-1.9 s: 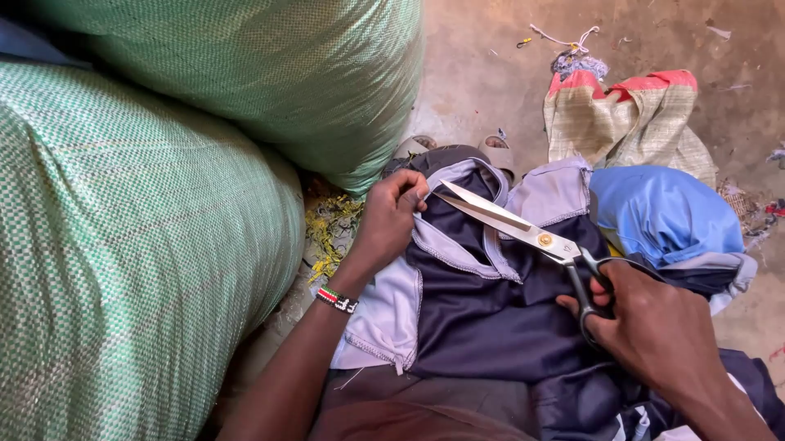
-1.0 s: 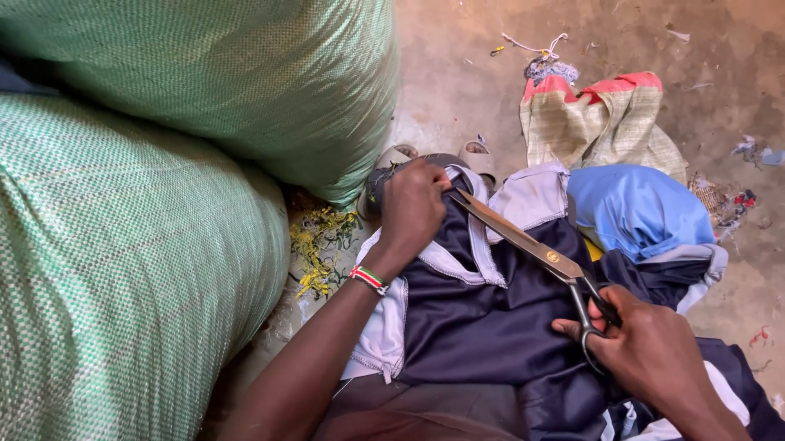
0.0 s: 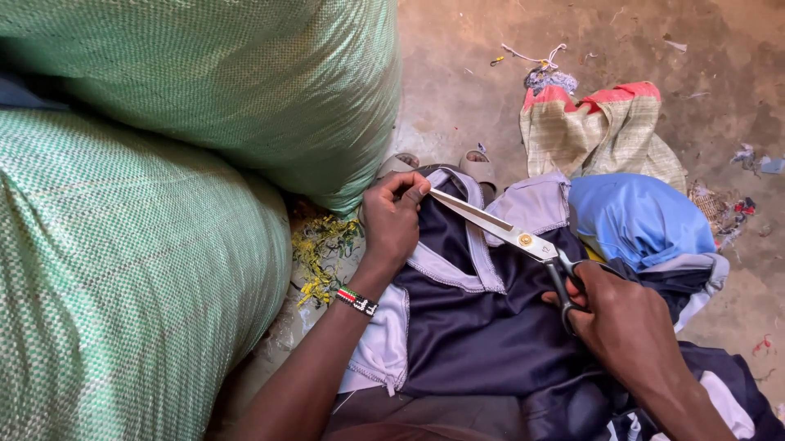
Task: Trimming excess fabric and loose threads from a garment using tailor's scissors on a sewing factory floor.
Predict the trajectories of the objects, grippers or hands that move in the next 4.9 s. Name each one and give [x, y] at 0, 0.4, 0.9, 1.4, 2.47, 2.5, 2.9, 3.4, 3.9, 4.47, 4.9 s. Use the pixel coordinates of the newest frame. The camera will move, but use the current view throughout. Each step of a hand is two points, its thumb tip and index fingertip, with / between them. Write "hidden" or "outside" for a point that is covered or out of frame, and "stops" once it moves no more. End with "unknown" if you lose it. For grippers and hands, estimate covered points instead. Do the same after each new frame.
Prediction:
large black-handled tailor's scissors: [525, 240] [488, 171] [549, 134] [508, 160] [509, 165] [500, 161] [513, 160] [510, 164] [588, 242] [587, 254] [579, 250]
navy jersey with lavender collar and sleeves: [472, 312] [473, 308] [468, 303] [472, 303] [476, 314] [474, 314] [477, 314] [480, 314] [498, 313] [495, 317] [492, 317]
left hand: [426, 181]/[428, 188] [446, 188]/[430, 159] [422, 181]/[428, 174] [463, 210]/[464, 197] [474, 229]/[470, 212] [472, 230]/[468, 212] [468, 227]/[466, 219] [464, 203]/[462, 216] [453, 209]/[461, 212] stops
right hand: [555, 301]/[587, 302] [463, 243]/[496, 237] [518, 196]/[527, 197] [483, 202]/[496, 210] [485, 223]/[505, 223] [478, 217]/[498, 219] [483, 215]/[498, 211] [480, 218]/[495, 215] [598, 314]/[652, 303] [660, 327]/[681, 321] [648, 314]/[683, 316]

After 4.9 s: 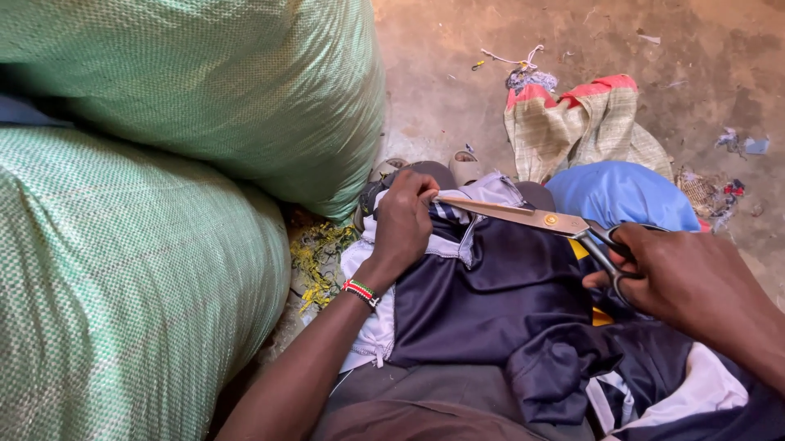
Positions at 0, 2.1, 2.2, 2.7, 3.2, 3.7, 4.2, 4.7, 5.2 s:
large black-handled tailor's scissors: [549, 220] hidden hidden [553, 271] [514, 285] [514, 293] [463, 293] [483, 283] [510, 294]
navy jersey with lavender collar and sleeves: [472, 288] [700, 77] [737, 97] [485, 240] [474, 237] [468, 237] [459, 242] [462, 238] [466, 241]
left hand: [428, 189]/[434, 194] outside/[530, 15] outside/[502, 19] [375, 260]/[373, 218] [390, 280]/[388, 261] [364, 274]/[368, 282] [356, 290]/[360, 295] [351, 290]/[354, 276] [362, 283]/[366, 288]

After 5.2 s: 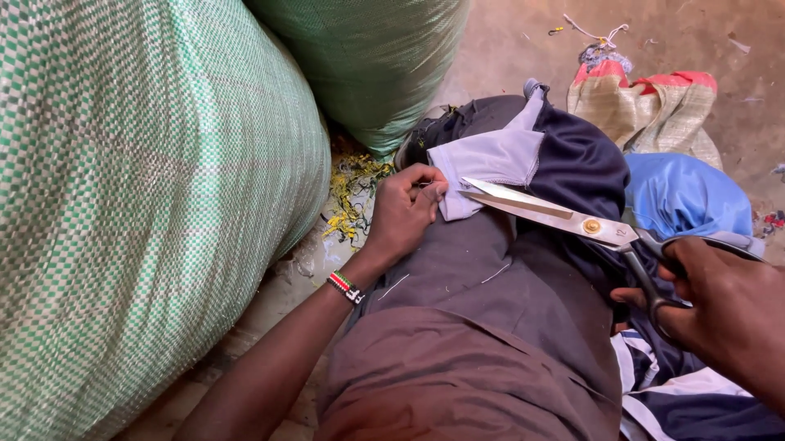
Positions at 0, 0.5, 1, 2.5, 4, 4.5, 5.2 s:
large black-handled tailor's scissors: [591, 227] [581, 216] [603, 237] [573, 150] [568, 107] [567, 105] [562, 105]
navy jersey with lavender collar and sleeves: [558, 165] [560, 163] [563, 166] [574, 149] [587, 153] [594, 147] [594, 148]
left hand: [444, 183]/[447, 189] [391, 190]/[396, 165] [452, 195]/[455, 198] [480, 204]/[457, 201] [501, 167]/[499, 160] [479, 164]/[494, 141] [491, 160]/[512, 150]
right hand: [618, 295]/[686, 289] [613, 283]/[670, 285] [625, 313]/[696, 311] [550, 234]/[576, 225] [535, 168]/[547, 170] [536, 169]/[546, 170] [534, 174]/[543, 177]

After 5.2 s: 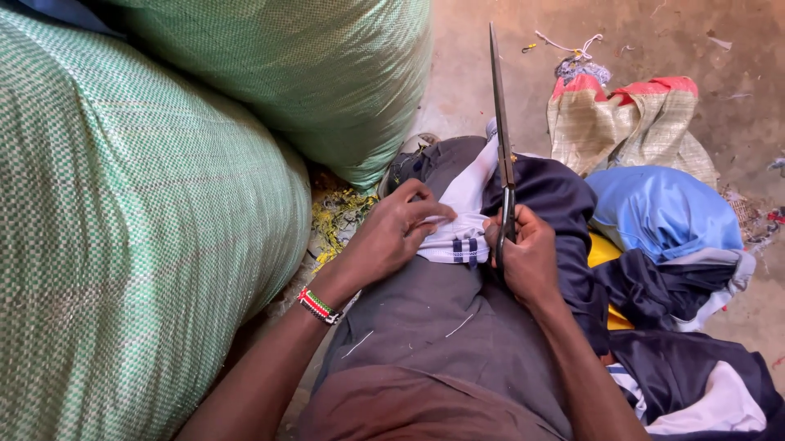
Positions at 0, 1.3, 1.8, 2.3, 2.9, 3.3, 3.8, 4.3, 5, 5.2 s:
large black-handled tailor's scissors: [505, 159] [540, 247] [539, 250] [503, 165] [498, 188] [542, 248] [542, 274] [519, 263] [527, 276] [525, 270]
navy jersey with lavender collar and sleeves: [542, 198] [526, 212] [527, 211] [526, 212] [537, 212] [525, 211] [533, 215] [532, 212] [531, 215] [535, 217]
left hand: [432, 227]/[451, 216] [407, 216]/[413, 222] [411, 214]/[414, 221] [348, 179]/[346, 186] [428, 201]/[433, 195] [448, 235]/[424, 171] [469, 238]/[444, 148] [473, 251]/[450, 166] [458, 220]/[457, 173] [483, 251]/[462, 203]
right hand: [486, 227]/[495, 229] [596, 321]/[640, 294] [620, 317]/[639, 299] [496, 243]/[512, 230] [463, 279]/[492, 271] [526, 326]/[562, 324] [529, 356]/[582, 351] [499, 350]/[555, 339] [508, 360]/[569, 356] [496, 362]/[555, 343]

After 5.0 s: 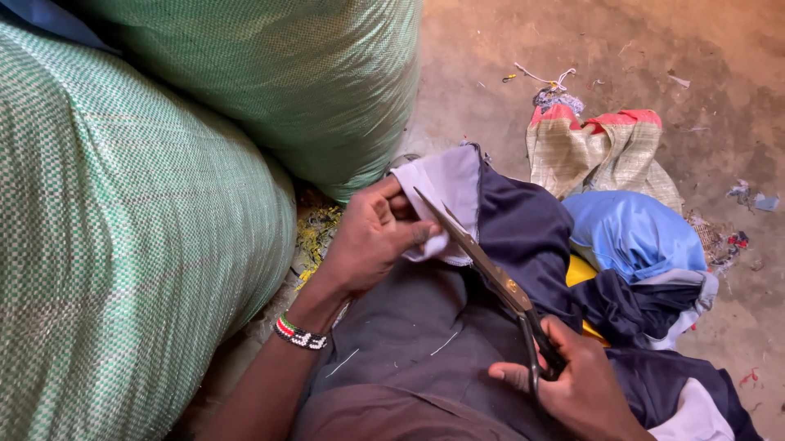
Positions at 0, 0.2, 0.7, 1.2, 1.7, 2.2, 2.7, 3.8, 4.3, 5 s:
large black-handled tailor's scissors: [509, 288] [507, 282] [516, 299] [513, 290] [525, 305] [531, 308] [523, 305] [455, 372] [466, 367] [466, 367]
navy jersey with lavender collar and sleeves: [513, 227] [516, 230] [520, 236] [528, 238] [533, 237] [534, 236] [536, 237] [509, 244] [496, 263] [490, 255]
left hand: [444, 231]/[443, 187] [468, 261]/[449, 215] [450, 244]/[455, 214] [481, 268]/[469, 214] [486, 269]/[462, 230] [487, 277]/[464, 240] [492, 289]/[464, 251] [400, 249]/[407, 224] [461, 354]/[445, 346] [474, 333]/[460, 334]
right hand: [491, 370]/[549, 365] [480, 372]/[536, 353] [501, 372]/[561, 372] [492, 374]/[553, 369] [496, 393]/[563, 383] [516, 387]/[567, 386] [501, 390]/[564, 385] outside/[522, 411] [533, 222]/[535, 221] [518, 171]/[512, 173]

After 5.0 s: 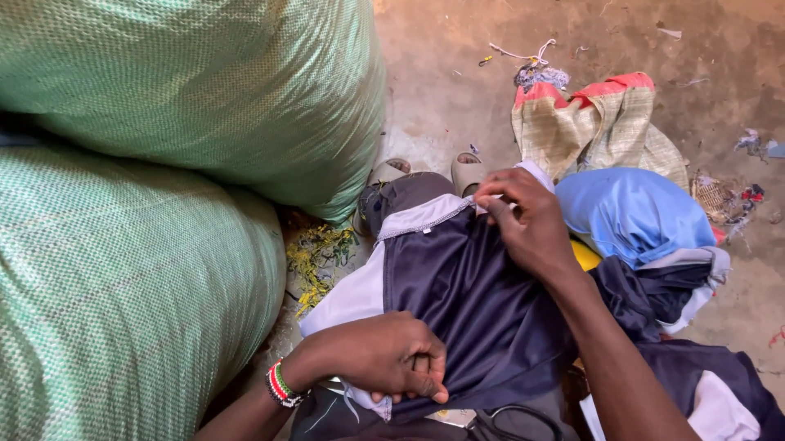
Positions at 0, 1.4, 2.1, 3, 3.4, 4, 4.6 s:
large black-handled tailor's scissors: [451, 416] [451, 416] [446, 420] [570, 307] [522, 267] [507, 251] outside
navy jersey with lavender collar and sleeves: [460, 294] [471, 296] [466, 315] [446, 332] [443, 333] [438, 326] [449, 321]
left hand: [444, 397]/[430, 398] [445, 383]/[441, 378] [428, 225]/[431, 224] [406, 212]/[402, 222] [406, 214]/[402, 224] [398, 206]/[396, 216] [357, 209]/[360, 197]
right hand: [478, 199]/[472, 200] [519, 177]/[508, 194] outside/[497, 433] [590, 394]/[651, 384] [546, 340]/[591, 318] [547, 322]/[584, 291] outside

